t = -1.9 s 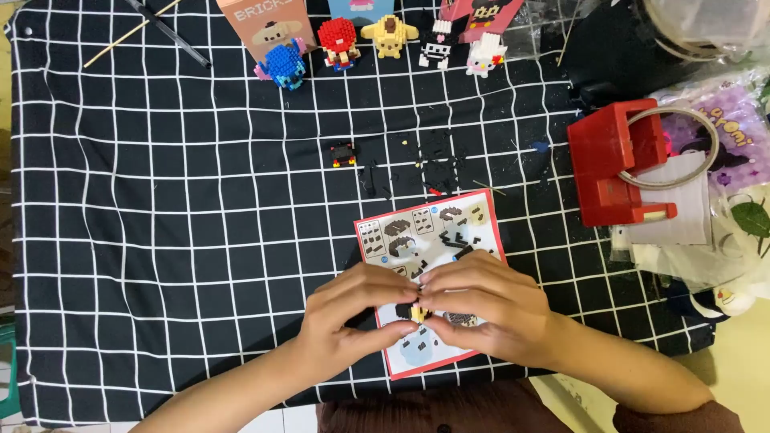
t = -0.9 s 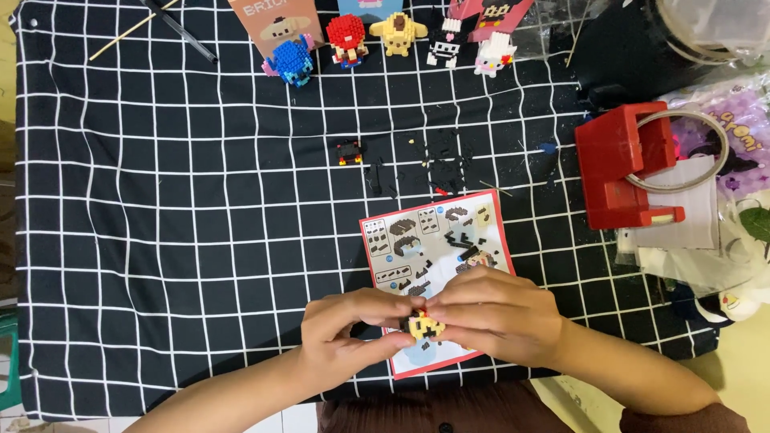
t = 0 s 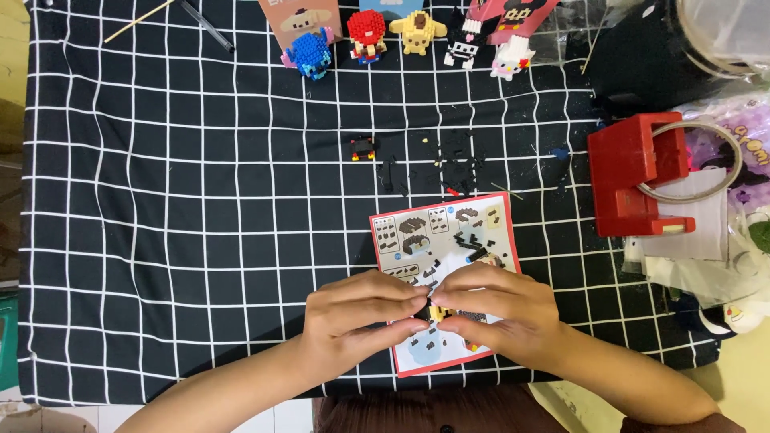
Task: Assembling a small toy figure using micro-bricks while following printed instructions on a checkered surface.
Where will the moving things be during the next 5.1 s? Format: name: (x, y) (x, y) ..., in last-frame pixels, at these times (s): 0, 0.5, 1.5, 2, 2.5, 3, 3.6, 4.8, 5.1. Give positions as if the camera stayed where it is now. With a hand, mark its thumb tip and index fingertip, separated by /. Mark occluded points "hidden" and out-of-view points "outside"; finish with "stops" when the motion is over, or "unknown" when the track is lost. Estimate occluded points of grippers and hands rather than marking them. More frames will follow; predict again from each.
black and tan micro-brick figure head: (433, 312) (423, 291) (420, 285) (394, 259) (407, 271) stops
left hand: (423, 332)/(423, 306) (430, 320)/(424, 272) (423, 308)/(426, 263) (389, 277)/(401, 242) (414, 292)/(419, 257) (411, 285)/(417, 254) (405, 279)/(412, 248) (411, 283)/(412, 257) (411, 283)/(415, 256)
right hand: (442, 326)/(440, 299) (436, 291)/(430, 274) (440, 282)/(433, 270) (453, 267)/(441, 265) (437, 271)/(432, 269) (447, 274)/(437, 272) (443, 284)/(433, 276) (433, 284)/(419, 283) (433, 279)/(417, 280)

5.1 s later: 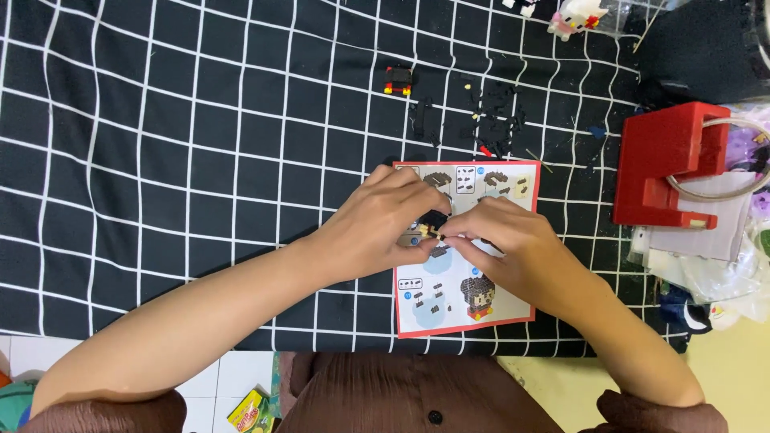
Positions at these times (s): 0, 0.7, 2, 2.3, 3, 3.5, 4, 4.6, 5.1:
black and tan micro-brick figure head: (431, 224) (424, 227) (423, 230) (427, 232) (441, 223) (444, 249) stops
left hand: (434, 241)/(446, 212) (433, 237)/(439, 216) (430, 237)/(431, 230) (430, 235)/(431, 230) (445, 234)/(442, 236) (447, 258)/(447, 254) (451, 257)/(467, 246) (452, 250)/(464, 246) (453, 249)/(465, 245)
right hand: (457, 241)/(441, 239) (450, 235)/(443, 242) (450, 235)/(439, 234) (459, 239)/(443, 222) (455, 262)/(460, 202) (454, 275)/(451, 232) stops

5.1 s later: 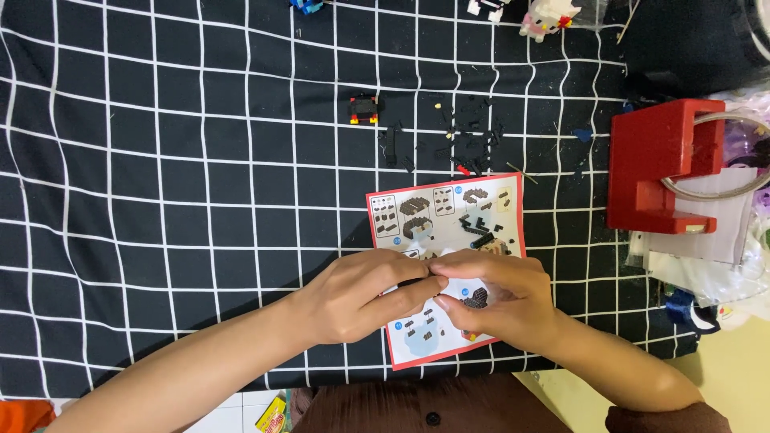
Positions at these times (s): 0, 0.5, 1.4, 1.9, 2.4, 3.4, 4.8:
black and tan micro-brick figure head: (417, 280) (416, 277) (418, 266) (419, 260) (425, 254) (415, 248) (416, 260)
left hand: (427, 289)/(439, 284) (427, 284)/(442, 279) (425, 290)/(444, 283) (431, 278)/(443, 235) (429, 285)/(432, 236) (410, 266)/(412, 238) (418, 285)/(425, 247)
right hand: (443, 303)/(436, 266) (441, 297)/(436, 265) (442, 294)/(433, 265) (449, 270)/(438, 245) (445, 272)/(442, 251) (440, 263)/(425, 260) (506, 234)/(497, 221)

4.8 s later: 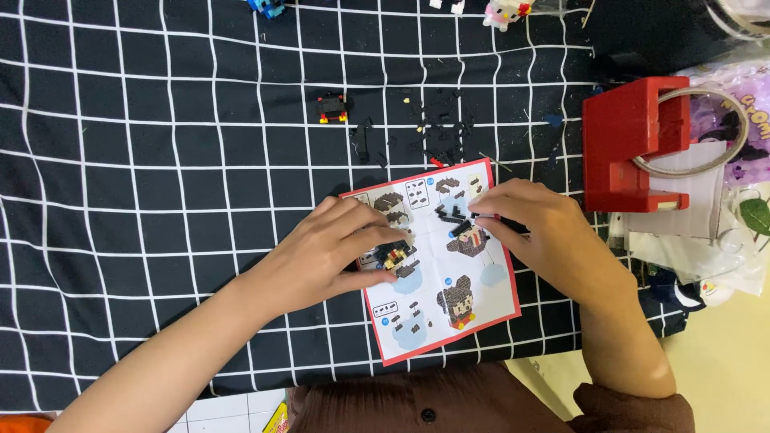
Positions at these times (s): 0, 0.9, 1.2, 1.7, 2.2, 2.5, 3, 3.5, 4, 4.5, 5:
small black micro-brick: (474, 216) (422, 270) (418, 271) (418, 274) (410, 266) (409, 261) (406, 271) (402, 284) (398, 260) hidden hidden
left hand: (395, 279)/(400, 240) (384, 273)/(394, 242) (384, 275)/(393, 241) (383, 274)/(394, 242) (384, 276)/(391, 243) (384, 274)/(391, 243) (382, 274)/(391, 238) (380, 273)/(394, 242) (367, 264)/(400, 224) (383, 278)/(402, 218) (386, 272)/(400, 213)
right hand: (481, 223)/(471, 211) (439, 271)/(424, 267) (432, 276)/(419, 272) (429, 278)/(417, 272) (419, 269)/(411, 262) (420, 266)/(411, 257) (416, 266)/(410, 253) (412, 289)/(404, 282) (412, 265)/(402, 265) (421, 306)/(408, 295) (408, 294)/(399, 284)

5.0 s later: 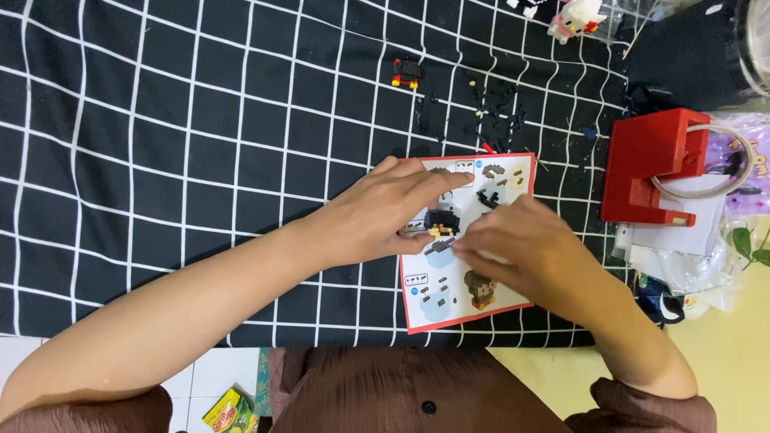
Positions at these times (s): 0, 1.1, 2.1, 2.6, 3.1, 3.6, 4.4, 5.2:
black and tan micro-brick figure head: (442, 223) (432, 219) (475, 230) (478, 251) stops
left hand: (433, 240)/(470, 180) (437, 238)/(461, 181) (462, 247)/(477, 206) (475, 273)/(486, 238) (477, 267)/(493, 240) stops
right hand: (459, 261)/(455, 249) (437, 234)/(438, 234) (483, 249)/(488, 237) (488, 268)/(496, 259) (486, 263)/(494, 253) (485, 262)/(491, 254) (482, 269)/(493, 260) (485, 264)/(491, 257)

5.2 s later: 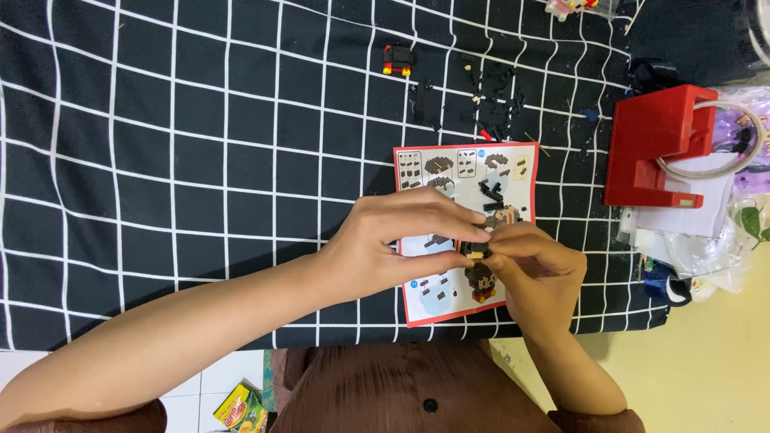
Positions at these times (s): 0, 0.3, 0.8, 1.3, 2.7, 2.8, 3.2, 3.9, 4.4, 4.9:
black and tan micro-brick figure head: (475, 247) (473, 237) (465, 235) (466, 244) (462, 212) (462, 200) (416, 133) (430, 162) (425, 174) (443, 160)
left hand: (472, 261)/(488, 235) (470, 253)/(489, 219) (476, 257)/(488, 212) (480, 265)/(486, 236) (467, 225)/(480, 196) (463, 213)/(471, 186) (408, 115)/(416, 101) (424, 141)/(441, 121) (461, 197)/(471, 158) (442, 175)/(450, 130)
right hand: (485, 255)/(492, 248) (481, 244)/(487, 237) (470, 249)/(479, 242) (471, 256)/(480, 248) (474, 221)/(474, 217) (470, 220)/(470, 208) (463, 210)/(453, 201) (457, 173)/(421, 168) (463, 171)/(419, 168) (479, 197)/(449, 171)

